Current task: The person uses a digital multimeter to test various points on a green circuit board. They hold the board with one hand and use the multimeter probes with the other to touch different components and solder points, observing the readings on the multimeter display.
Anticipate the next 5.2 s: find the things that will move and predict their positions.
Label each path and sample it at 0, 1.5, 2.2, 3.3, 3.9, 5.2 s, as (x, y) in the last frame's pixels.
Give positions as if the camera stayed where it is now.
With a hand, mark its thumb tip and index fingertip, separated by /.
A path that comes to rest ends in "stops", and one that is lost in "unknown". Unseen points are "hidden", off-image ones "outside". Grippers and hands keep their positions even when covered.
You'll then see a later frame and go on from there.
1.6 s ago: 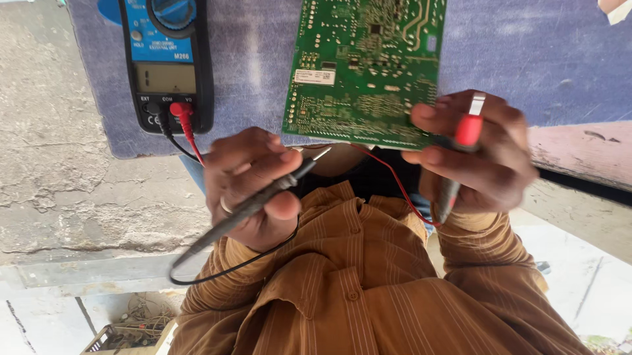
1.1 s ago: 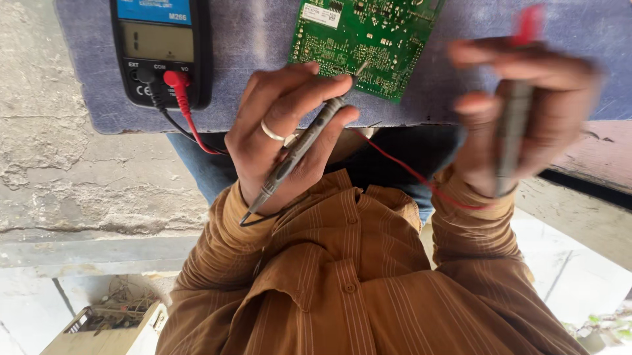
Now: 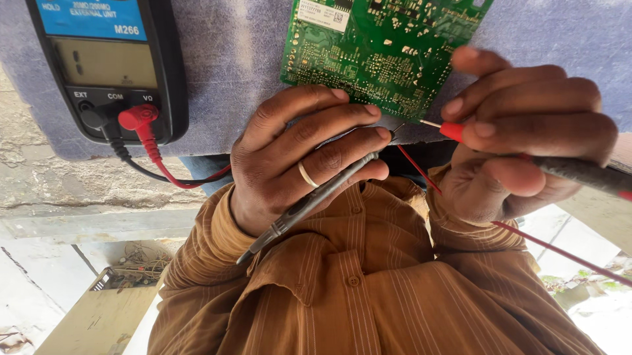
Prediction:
green circuit board: (385, 41) (388, 35) (389, 35) outside outside (401, 2)
black multimeter probe: (314, 200) (313, 199) (313, 196) (319, 180) (310, 190) (311, 187)
red multimeter probe: (548, 165) (537, 163) (543, 161) (505, 141) (537, 161) (534, 165)
right hand: (514, 184)/(496, 122) (465, 171)/(451, 120) (471, 173)/(456, 119) (460, 155)/(453, 107) (459, 164)/(441, 117) (457, 169)/(442, 117)

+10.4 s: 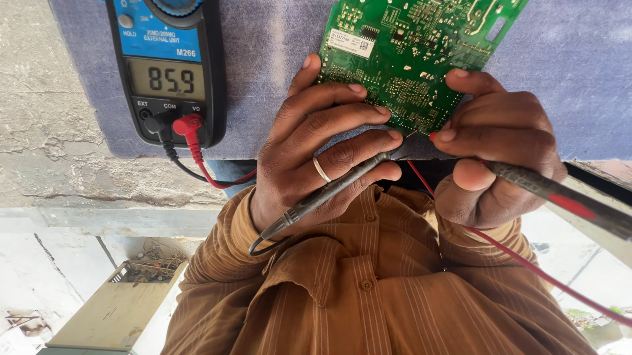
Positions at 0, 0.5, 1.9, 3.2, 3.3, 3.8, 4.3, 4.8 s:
green circuit board: (415, 43) (417, 42) (416, 47) (438, 3) (437, 7) (434, 18) (432, 22) (430, 25)
black multimeter probe: (328, 192) (330, 190) (326, 188) (335, 177) (333, 181) stops
right hand: (466, 182)/(456, 134) (463, 184)/(457, 139) (463, 185)/(454, 138) (457, 170)/(449, 127) (458, 173)/(451, 129) (465, 174)/(459, 130) (458, 178)/(447, 136) (468, 176)/(463, 130)

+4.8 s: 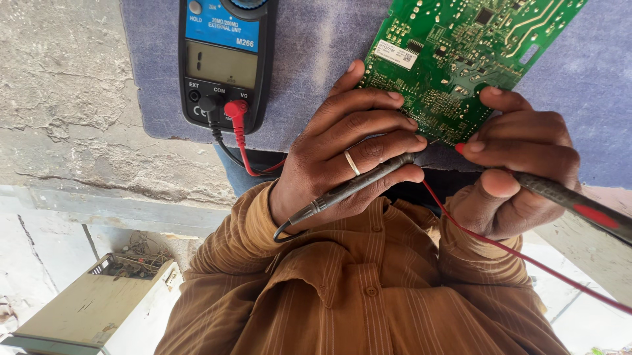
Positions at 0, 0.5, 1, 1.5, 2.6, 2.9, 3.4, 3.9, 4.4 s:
green circuit board: (468, 47) (469, 47) (470, 44) (468, 48) (457, 57) stops
black multimeter probe: (353, 186) (353, 185) (350, 183) (346, 182) (345, 182) (345, 181) stops
red multimeter probe: (555, 192) (557, 198) (556, 196) (559, 193) (560, 193) (559, 193) (549, 194) (545, 198) (544, 198)
left hand: (424, 185)/(421, 144) (422, 186)/(419, 146) (421, 185)/(418, 145) (417, 180)/(414, 141) (418, 182)/(414, 142) (416, 179)/(416, 141) stops
right hand: (492, 189)/(487, 147) (485, 189)/(478, 149) (482, 185)/(475, 144) (494, 190)/(486, 150) (491, 190)/(481, 148) (489, 188)/(480, 148) (477, 185)/(469, 145) (470, 183)/(469, 143) (468, 185)/(468, 144)

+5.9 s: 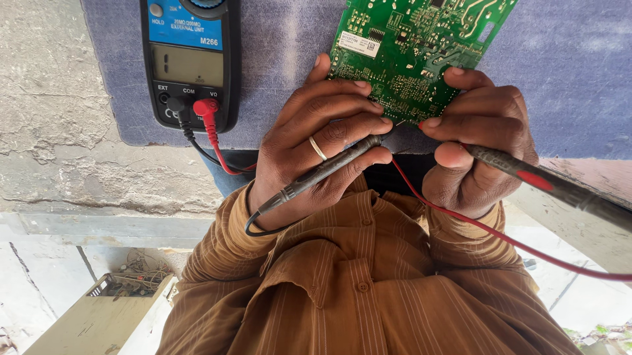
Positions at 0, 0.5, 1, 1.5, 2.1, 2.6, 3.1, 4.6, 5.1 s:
green circuit board: (419, 41) (419, 41) (421, 42) (420, 40) (420, 40) (422, 38) (420, 36) (439, 16) (439, 16)
black multimeter probe: (321, 171) (323, 170) (323, 171) (317, 171) (319, 171) (320, 171) (320, 169) (227, 287) hidden
red multimeter probe: (513, 167) (515, 169) (514, 170) (512, 169) (513, 170) (513, 168) (487, 175) (540, 106) (522, 111)
left hand: (394, 163)/(388, 126) (392, 162)/(388, 126) (395, 164)/(388, 127) (390, 164)/(384, 126) (390, 163)/(385, 128) (391, 162)/(387, 127) (392, 163)/(385, 124) (237, 285)/(244, 276) (246, 256)/(249, 254)
right hand: (438, 161)/(437, 126) (443, 162)/(439, 125) (439, 161)/(435, 125) (437, 161)/(434, 125) (440, 164)/(435, 126) (440, 160)/(437, 125) (429, 171)/(434, 128) (519, 113)/(538, 69) (489, 112)/(512, 79)

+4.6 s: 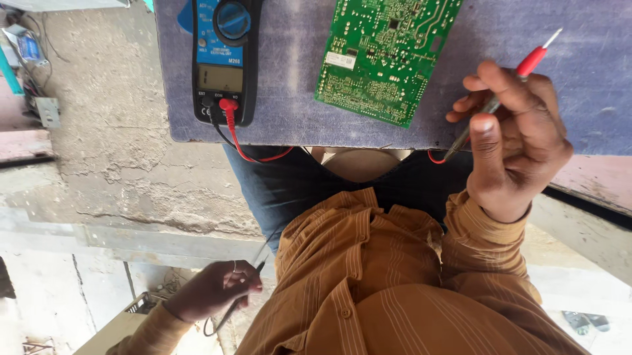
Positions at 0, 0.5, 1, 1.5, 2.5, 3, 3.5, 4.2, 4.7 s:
black multimeter probe: (245, 288) hidden hidden hidden (251, 269) (288, 224) (302, 141) (269, 102) (280, 115)
red multimeter probe: (494, 102) (484, 109) (477, 113) (477, 111) (491, 82) (501, 62) (475, 66) (500, 94) (497, 93)
left hand: (254, 286)/(261, 281) (264, 262)/(267, 261) (279, 252)/(280, 253) (280, 249)/(281, 251) (249, 277)/(250, 282) (286, 237)/(307, 224) (347, 122)/(346, 76) (335, 74)/(338, 52) (336, 90)/(340, 72)
right hand: (477, 108)/(488, 73) (457, 112)/(471, 83) (450, 101)/(457, 84) (452, 104)/(458, 87) outside/(613, 93) (443, 65)/(421, 55) (432, 65)/(413, 45) (460, 86)/(437, 71) (459, 92)/(447, 75)

